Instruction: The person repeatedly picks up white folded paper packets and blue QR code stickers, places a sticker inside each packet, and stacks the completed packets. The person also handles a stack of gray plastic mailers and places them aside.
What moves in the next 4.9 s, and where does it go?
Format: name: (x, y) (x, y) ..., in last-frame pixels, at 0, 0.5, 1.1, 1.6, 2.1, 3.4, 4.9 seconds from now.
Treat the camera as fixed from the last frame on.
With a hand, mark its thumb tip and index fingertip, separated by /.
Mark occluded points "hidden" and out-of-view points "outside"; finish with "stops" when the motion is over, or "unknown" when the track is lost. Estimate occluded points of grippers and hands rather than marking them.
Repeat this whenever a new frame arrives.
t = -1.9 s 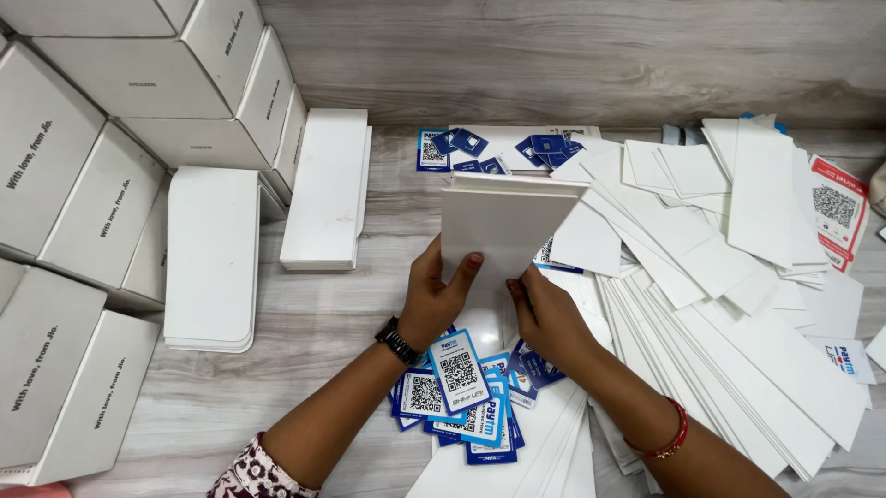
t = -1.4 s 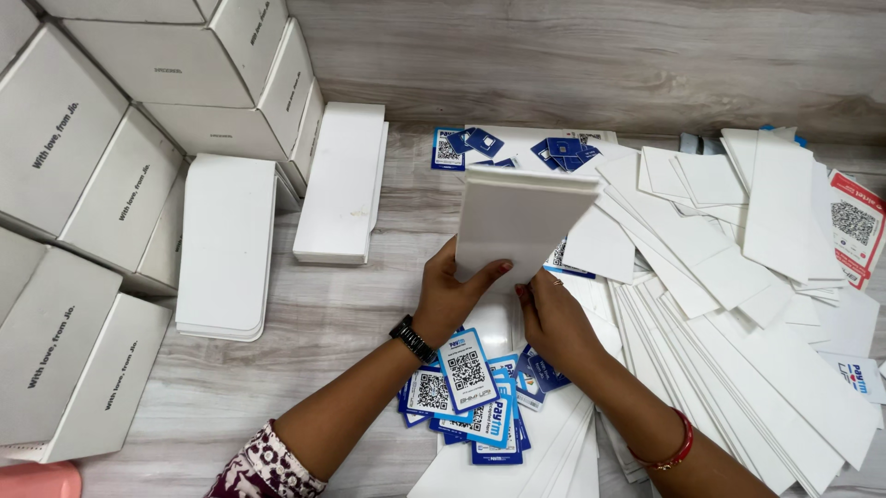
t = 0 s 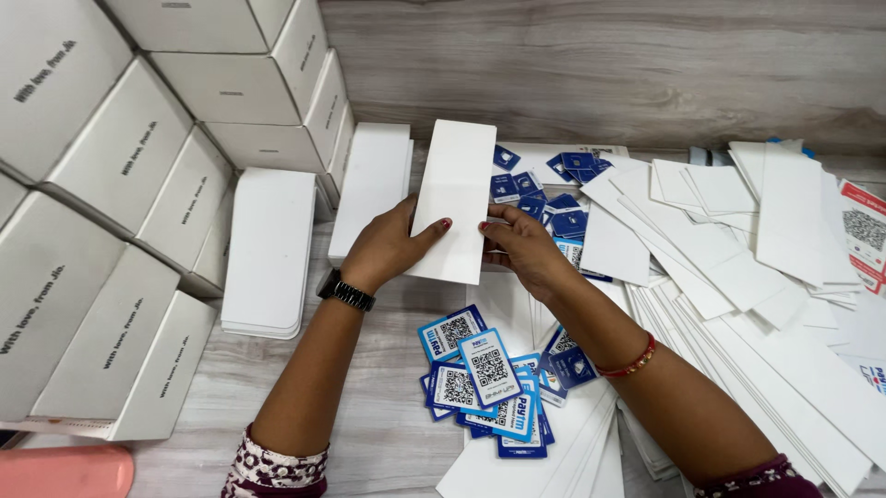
bunch of white paper packets: (453, 201) (397, 181) (373, 173) (372, 171) (374, 172) (375, 181) (375, 181)
bunch of white paper packets: (664, 246) (664, 246) (664, 246) (664, 246) (664, 246) (640, 241) (555, 278)
left hand: (454, 223)/(432, 209) (428, 263)/(379, 205) (395, 251)/(354, 205) (397, 245)/(354, 199) (398, 246)/(357, 203) (570, 262)/(578, 246) (545, 253)/(545, 255)
right hand: (482, 224)/(474, 215) (416, 210)/(419, 199) (392, 207)/(410, 172) (390, 202)/(407, 164) (389, 202)/(412, 170) (616, 263)/(675, 228) (590, 296)/(608, 255)

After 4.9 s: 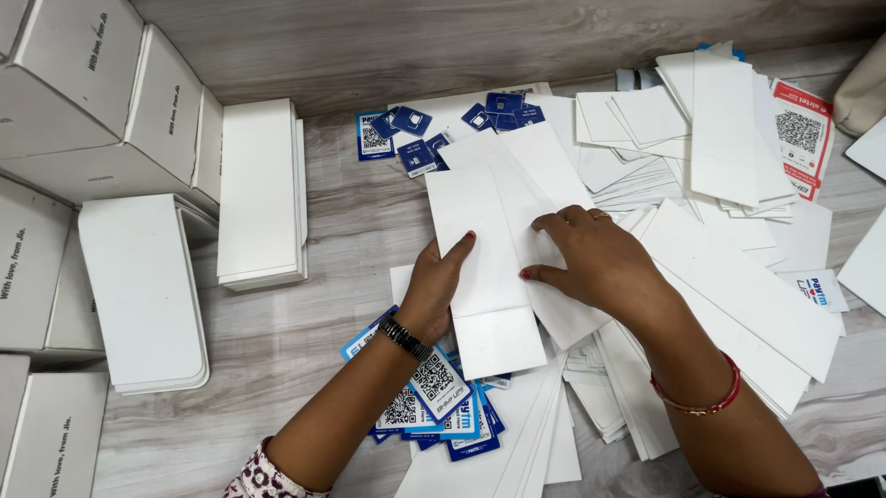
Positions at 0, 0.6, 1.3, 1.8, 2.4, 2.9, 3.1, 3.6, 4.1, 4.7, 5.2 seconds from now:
bunch of white paper packets: (487, 263) (487, 235) (451, 206) (445, 188) (447, 184) (440, 211) (431, 209) (269, 208) (251, 190) stops
left hand: (471, 237)/(475, 234) (468, 225)/(473, 223) (436, 235)/(439, 212) (408, 235)/(443, 232) (414, 224)/(441, 221) (417, 218)/(413, 238) (310, 211)/(286, 215) (297, 242)/(258, 232) (329, 271)/(274, 213) (312, 262)/(263, 208) (313, 265)/(266, 208)
right hand: (526, 280)/(539, 226) (511, 241)/(544, 156) (476, 258)/(480, 237) (479, 260)/(492, 213) (476, 263)/(483, 242) (490, 247)/(479, 222) (482, 245)/(469, 221) (319, 227)/(319, 206) (297, 225)/(305, 185) (295, 223)/(302, 176) (295, 215)/(303, 167)

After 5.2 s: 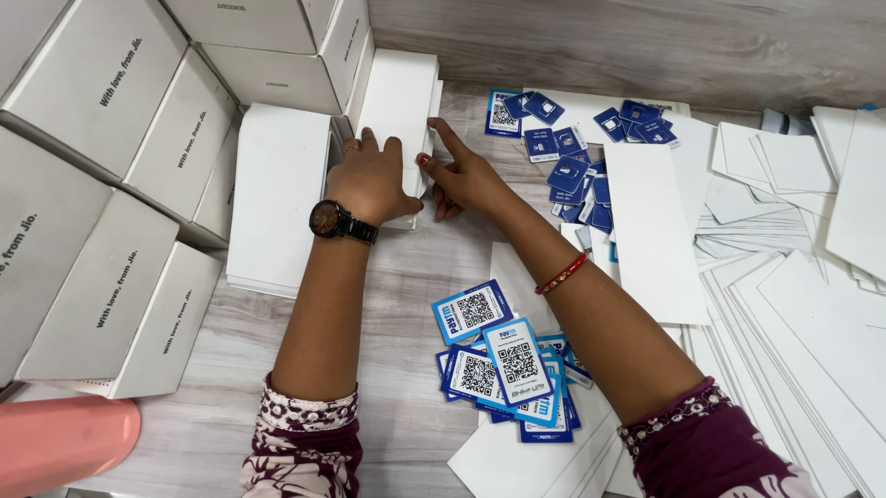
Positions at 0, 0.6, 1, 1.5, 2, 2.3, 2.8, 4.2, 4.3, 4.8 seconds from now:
bunch of white paper packets: (395, 127) (397, 126) (387, 127) (376, 137) stops
bunch of white paper packets: (655, 231) (655, 231) (655, 231) (654, 216) (573, 239) (558, 238) (555, 244) (571, 241) stops
left hand: (419, 212)/(390, 147) (421, 209)/(390, 144) (441, 195)/(406, 140) (569, 230)/(579, 209) (565, 225)/(562, 216) (550, 207)/(550, 204) (546, 208)/(547, 205) (562, 219)/(556, 201) stops
right hand: (419, 160)/(434, 119) (429, 181)/(444, 143) (492, 339)/(474, 305) (597, 290)/(638, 215) (550, 313)/(572, 248) (617, 267)/(646, 210) (636, 246)/(651, 230) (816, 219)/outside (813, 227)/outside (686, 246)/(730, 192)

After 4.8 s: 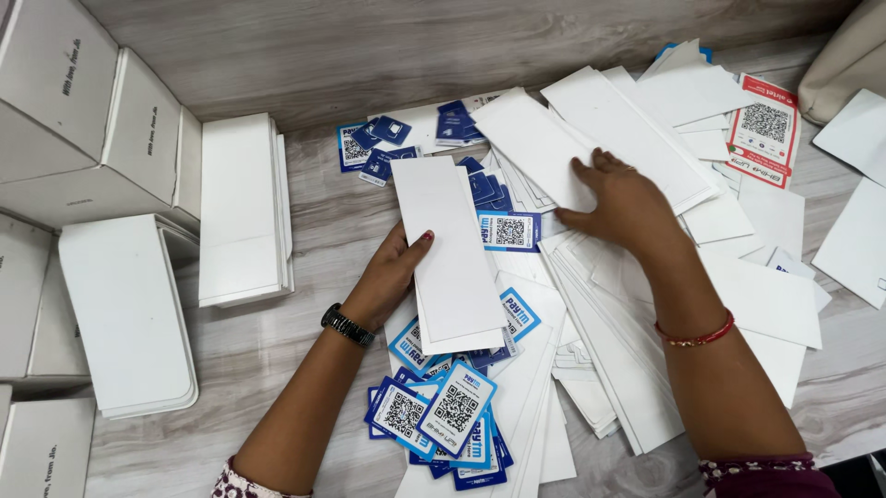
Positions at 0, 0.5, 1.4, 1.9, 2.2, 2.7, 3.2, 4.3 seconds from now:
bunch of white paper packets: (448, 253) (449, 245) (443, 207) (420, 201) (404, 198) (367, 187) (292, 216) (240, 204)
left hand: (429, 236)/(426, 212) (420, 221)/(422, 209) (422, 236)/(413, 214) (378, 240)/(402, 214) (356, 242)/(377, 235) (329, 247)/(338, 233) (254, 271)/(240, 245) (287, 281)/(235, 255)
right hand: (558, 221)/(577, 160) (519, 239)/(524, 210) (466, 247)/(460, 232) (457, 256)/(447, 236) (435, 254)/(426, 240) (398, 250)/(397, 236) (336, 234)/(334, 236) (272, 181)/(281, 148)

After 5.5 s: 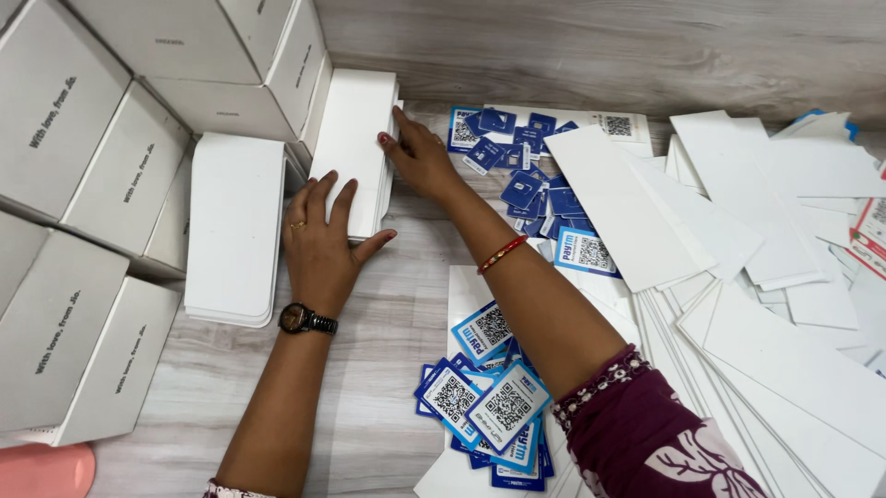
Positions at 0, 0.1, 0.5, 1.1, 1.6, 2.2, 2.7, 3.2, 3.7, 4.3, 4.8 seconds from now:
bunch of white paper packets: (619, 208) (619, 208) (614, 192) (598, 198) (534, 246) (530, 243) (533, 244) (536, 242) (514, 153) (523, 190) (416, 191)
left hand: (396, 235)/(352, 185) (395, 235)/(353, 185) (450, 264)/(440, 224) (533, 225)/(546, 216) (522, 233)/(520, 213) (527, 235)/(523, 215) (516, 232)/(516, 217) (519, 230)/(522, 216) (506, 206)/(503, 169) (514, 226)/(509, 209) (403, 196)/(350, 154)
right hand: (379, 139)/(398, 111) (379, 148)/(400, 120) (566, 238)/(592, 173) (607, 273)/(622, 239) (622, 268)/(661, 196) (575, 301)/(590, 232) (655, 250)/(701, 206) (615, 247)/(619, 237) (558, 243)/(574, 199) (542, 257)/(536, 234) (456, 227)/(447, 217)

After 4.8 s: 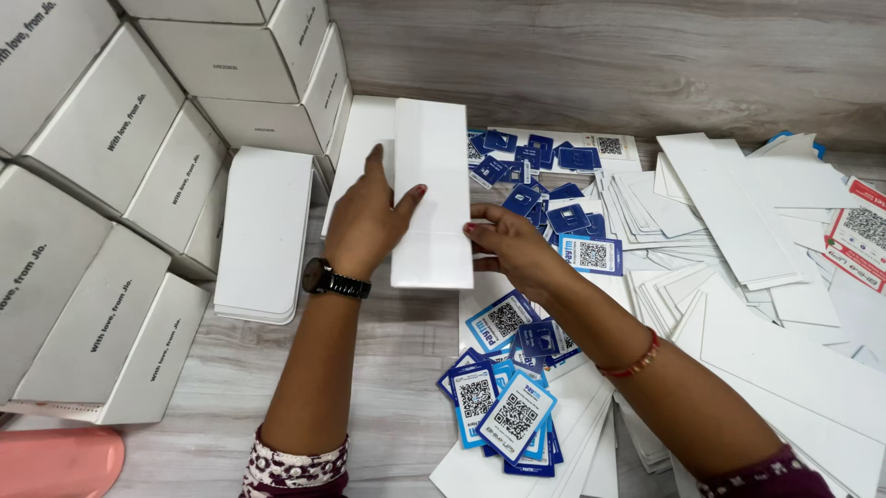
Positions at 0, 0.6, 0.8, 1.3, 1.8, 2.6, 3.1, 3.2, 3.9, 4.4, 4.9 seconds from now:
bunch of white paper packets: (431, 194) (379, 156) (381, 153) (380, 156) (382, 159) (396, 165) stops
white paper packet: (725, 208) (725, 208) (725, 208) (725, 208) (725, 208) (740, 194) (623, 201) (600, 211) (614, 241) (605, 252) (639, 148)
white paper packet: hidden hidden hidden hidden hidden hidden (759, 199) (759, 199) (740, 191) (653, 217) (636, 152)
left hand: (420, 198)/(372, 162) (415, 230)/(381, 169) (407, 229)/(378, 171) (406, 232)/(378, 174) (409, 229)/(379, 173) (575, 239)/(586, 213) (606, 229)/(617, 227) (603, 235)/(601, 236) (602, 238)/(603, 228) (607, 232)/(597, 226) (626, 212)/(616, 187)
right hand: (466, 227)/(458, 220) (405, 189)/(414, 167) (405, 186)/(416, 153) (406, 154)/(414, 134) (412, 171)/(423, 154) (710, 247)/(776, 212) (649, 268)/(657, 245) (620, 283)/(631, 251) (729, 258)/(791, 213) (664, 286)/(694, 230) (661, 219)/(659, 208)

